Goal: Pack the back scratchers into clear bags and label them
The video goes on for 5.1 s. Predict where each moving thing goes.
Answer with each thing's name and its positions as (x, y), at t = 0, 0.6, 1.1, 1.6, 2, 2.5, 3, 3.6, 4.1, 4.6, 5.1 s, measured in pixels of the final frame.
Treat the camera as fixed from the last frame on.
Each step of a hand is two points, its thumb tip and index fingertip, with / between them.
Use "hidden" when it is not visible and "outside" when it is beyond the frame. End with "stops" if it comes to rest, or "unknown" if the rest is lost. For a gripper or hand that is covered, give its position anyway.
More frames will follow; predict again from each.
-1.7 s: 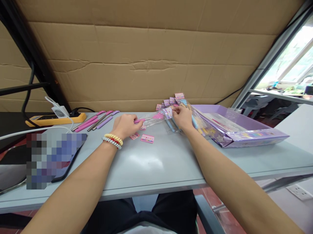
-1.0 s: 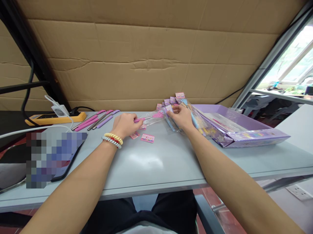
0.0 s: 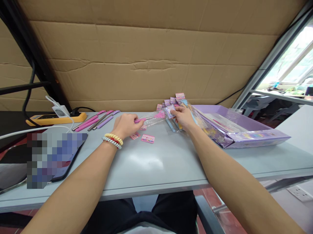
pink back scratcher: (148, 118) (149, 118) (149, 119) (151, 119) (150, 119) (149, 118) (149, 118) (150, 115) (154, 114) (155, 116) (164, 111)
clear bag with purple header: (159, 117) (160, 117) (160, 117) (160, 118) (160, 118) (159, 118) (159, 116) (158, 114) (160, 112) (161, 114) (168, 111)
left hand: (144, 120)/(136, 127) (144, 120)/(136, 127) (144, 121)/(137, 127) (145, 121)/(137, 128) (144, 121)/(137, 127) (144, 121)/(137, 127) (144, 120)/(137, 127) (144, 118)/(137, 126) (149, 118)/(143, 125) (142, 110)/(145, 120) (136, 127)/(143, 117)

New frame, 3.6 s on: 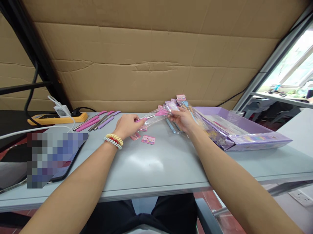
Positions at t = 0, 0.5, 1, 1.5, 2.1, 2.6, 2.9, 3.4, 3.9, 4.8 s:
pink back scratcher: (151, 116) (155, 116) (156, 118) (165, 113) (164, 112) (159, 109) (161, 102) (163, 104) (161, 121) (163, 123)
clear bag with purple header: (159, 115) (161, 113) (162, 115) (169, 112) (167, 112) (162, 105) (164, 97) (165, 99) (161, 118) (163, 121)
left hand: (145, 119)/(138, 127) (150, 119)/(144, 126) (143, 111)/(145, 121) (137, 127)/(144, 118) (149, 127)/(146, 124) (150, 122)/(146, 115) (152, 121)/(147, 115) (155, 120)/(150, 116) (147, 117)/(144, 116) (149, 123)/(147, 123)
right hand: (170, 112)/(173, 110) (158, 113)/(159, 118) (164, 111)/(166, 114) (175, 107)/(176, 109) (171, 107)/(172, 110) (153, 119)/(155, 120) (149, 119)/(151, 121) (153, 118)/(156, 122) (163, 128)/(167, 129) (167, 132)/(170, 131)

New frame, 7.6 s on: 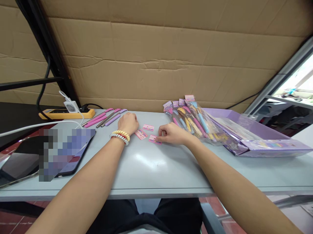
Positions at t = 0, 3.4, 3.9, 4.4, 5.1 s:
left hand: (135, 121)/(136, 121) (121, 117)/(114, 118) stops

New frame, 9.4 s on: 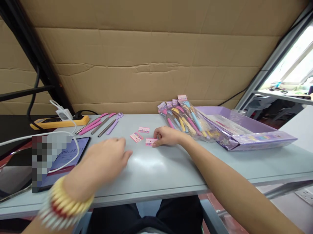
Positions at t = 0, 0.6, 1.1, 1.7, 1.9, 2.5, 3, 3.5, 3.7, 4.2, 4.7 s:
purple-headed metal back scratcher: (111, 124) (113, 118) (111, 117) (175, 119) (178, 118) (172, 122) stops
purple handle grip: (112, 127) (112, 127) (112, 127) (112, 127) (119, 126) (137, 122) (137, 123) (139, 121) (138, 121) (139, 122) (142, 123)
left hand: (127, 150)/(121, 150) (115, 121)/(111, 121) (113, 120)/(111, 119) (144, 115)/(143, 113) (122, 119)/(114, 116) (135, 122)/(137, 123) (136, 122)/(139, 124) (143, 120)/(143, 122) (143, 121)/(142, 123) (144, 121)/(140, 127) (146, 123)/(141, 130)
right hand: (153, 147)/(156, 140) (152, 147)/(156, 140) (151, 146)/(154, 139) (161, 112)/(154, 122) (158, 115)/(162, 120) (159, 117)/(156, 120) (158, 119)/(155, 121) (165, 112)/(157, 119) (161, 116)/(157, 125) (163, 117)/(157, 127) (164, 118)/(159, 127)

